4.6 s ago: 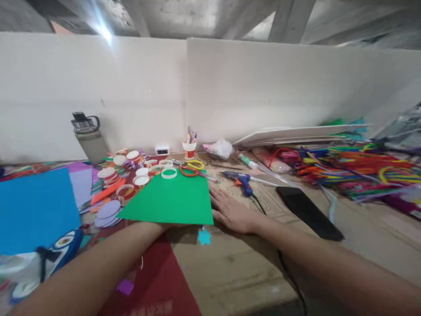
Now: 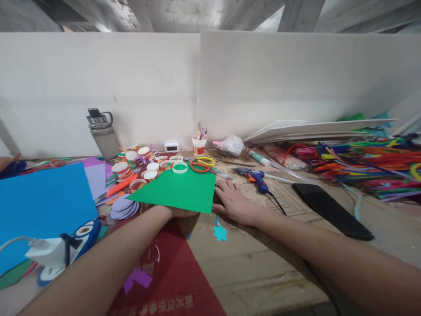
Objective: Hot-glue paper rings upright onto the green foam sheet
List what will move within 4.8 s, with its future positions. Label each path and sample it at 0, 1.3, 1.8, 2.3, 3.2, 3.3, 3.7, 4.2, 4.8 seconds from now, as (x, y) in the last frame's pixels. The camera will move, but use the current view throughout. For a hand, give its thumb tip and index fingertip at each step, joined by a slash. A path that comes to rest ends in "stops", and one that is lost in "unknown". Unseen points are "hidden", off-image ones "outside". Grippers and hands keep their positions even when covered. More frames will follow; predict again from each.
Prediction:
green foam sheet: hidden hidden (178, 186) (178, 186) (199, 211) stops
white paper ring: (180, 168) (180, 168) (180, 168) (180, 168) (180, 168) (180, 168) (180, 168) (202, 191) (200, 196)
right hand: (208, 206)/(208, 190) (210, 205)/(207, 192) (252, 177)/(257, 172) unknown

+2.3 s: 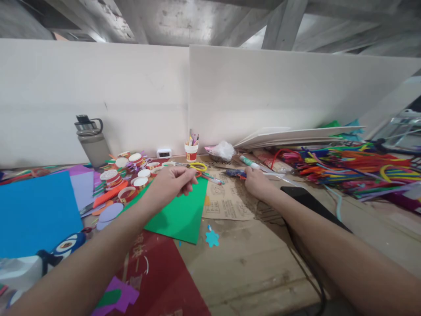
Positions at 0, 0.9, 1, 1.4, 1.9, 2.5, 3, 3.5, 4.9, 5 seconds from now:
green foam sheet: (176, 211) (191, 219) stops
white paper ring: (173, 176) (173, 176) (173, 176) (173, 176) (193, 198) (192, 203) (192, 203) (194, 202) (223, 226) (223, 226)
left hand: (196, 171)/(194, 187) (185, 190)/(179, 198) (182, 187)/(177, 198) (167, 176)/(168, 175) (195, 203)/(192, 204) (186, 186)/(187, 192) (184, 183)/(186, 190) (184, 185)/(186, 191) (188, 187)/(188, 192) (187, 188)/(188, 192)

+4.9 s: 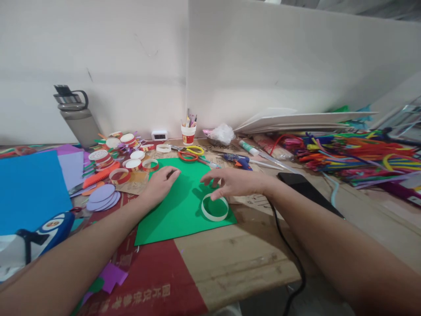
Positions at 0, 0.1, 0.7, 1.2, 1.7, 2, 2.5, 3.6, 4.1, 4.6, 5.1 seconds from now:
white paper ring: (164, 148) (164, 148) (164, 148) (161, 150) (158, 201) (164, 220) (165, 221) hidden (163, 222) stops
left hand: (180, 171)/(181, 175) (180, 171)/(181, 175) (169, 165)/(173, 171) (157, 162)/(163, 164) (145, 159)/(151, 162) (149, 162)/(154, 163) (151, 162)/(156, 164) (195, 198)/(199, 210) (228, 254)/(199, 253) (233, 271)/(206, 260) (204, 208)/(186, 225)
right hand: (210, 199)/(201, 186) (206, 186)/(203, 178) (169, 155)/(163, 149) (167, 154)/(166, 153) (176, 201)/(175, 207) (180, 222)/(179, 229) (171, 241)/(158, 211) (179, 178)/(177, 177) (157, 168)/(154, 169) (157, 170)/(155, 168) (164, 167)/(161, 168)

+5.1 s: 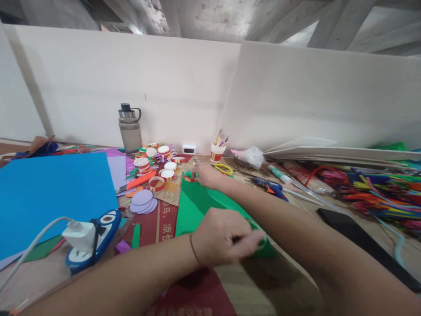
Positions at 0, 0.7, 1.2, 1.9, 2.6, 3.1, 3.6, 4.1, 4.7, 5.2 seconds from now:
red patterned paper ring: hidden (178, 161) (182, 155) (189, 187) (189, 187) (191, 187) (194, 186) (197, 191) stops
red patterned paper ring: hidden hidden hidden hidden hidden hidden hidden hidden (168, 171) (213, 175)
left hand: (261, 231)/(235, 244) (219, 206)/(210, 216) (219, 203)/(210, 213) (221, 203)/(207, 214) (224, 213)/(210, 221) (224, 213)/(210, 221) (224, 213)/(210, 221) (224, 214)/(209, 220) (224, 216)/(210, 221) (205, 180)/(197, 195)
right hand: (197, 179)/(193, 179) (187, 165)/(184, 166) (185, 166)/(182, 168) (202, 178)/(196, 181) (184, 173)/(181, 174) (190, 191)/(174, 181) (196, 193)/(193, 184) (184, 174)/(181, 171) (172, 178)/(160, 164) (210, 185)/(205, 168)

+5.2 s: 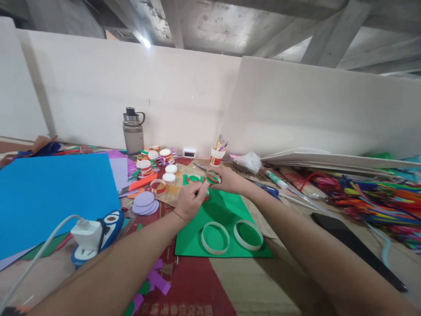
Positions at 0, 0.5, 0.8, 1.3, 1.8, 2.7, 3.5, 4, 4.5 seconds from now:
red patterned paper ring: (194, 180) (194, 180) (194, 180) (194, 180) (194, 180) (206, 181) (199, 180) (194, 179) (192, 177)
red patterned paper ring: (198, 193) (198, 193) (198, 193) (198, 193) (198, 193) (198, 193) (198, 193) (193, 208) (196, 208)
red patterned paper ring: (213, 178) (215, 194) stops
red patterned paper ring: (158, 186) (158, 186) (158, 186) (166, 184) (212, 176) (219, 178) (209, 182) stops
left hand: (206, 183)/(199, 197) (193, 172)/(195, 172) (237, 215)/(242, 218) (231, 210)/(239, 213) (188, 172)/(190, 172) (199, 178)/(199, 183) (206, 185)/(197, 191) (202, 197)/(194, 198) (191, 182)/(193, 178)
right hand: (211, 188)/(205, 172) (210, 191)/(207, 179) (184, 184)/(179, 181) (171, 186)/(167, 186) (216, 180)/(212, 181) (227, 183)/(222, 181) (227, 192)/(222, 192) (222, 199)/(219, 195) (223, 196)/(219, 196)

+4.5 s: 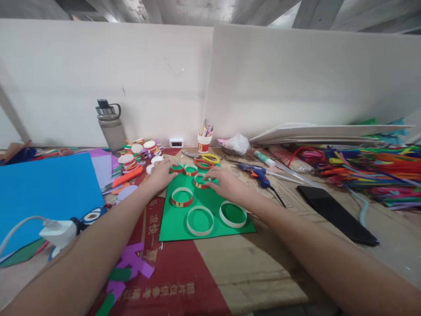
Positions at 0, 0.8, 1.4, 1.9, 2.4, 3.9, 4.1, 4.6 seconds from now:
red patterned paper ring: (176, 168) (184, 162) (186, 178) (185, 185) stops
red patterned paper ring: (182, 197) (186, 185) (188, 187) (173, 213) (174, 218) stops
left hand: (177, 173)/(178, 168) (184, 169)/(181, 168) (190, 187)/(190, 173) (183, 161)/(184, 164) (186, 164)/(185, 169) (192, 173)/(188, 182) stops
right hand: (208, 182)/(203, 183) (195, 187)/(192, 189) (195, 185)/(190, 181) (178, 222)/(180, 216) (177, 227)/(176, 208) (234, 223)/(218, 202) (219, 230)/(203, 194) (207, 232)/(195, 197)

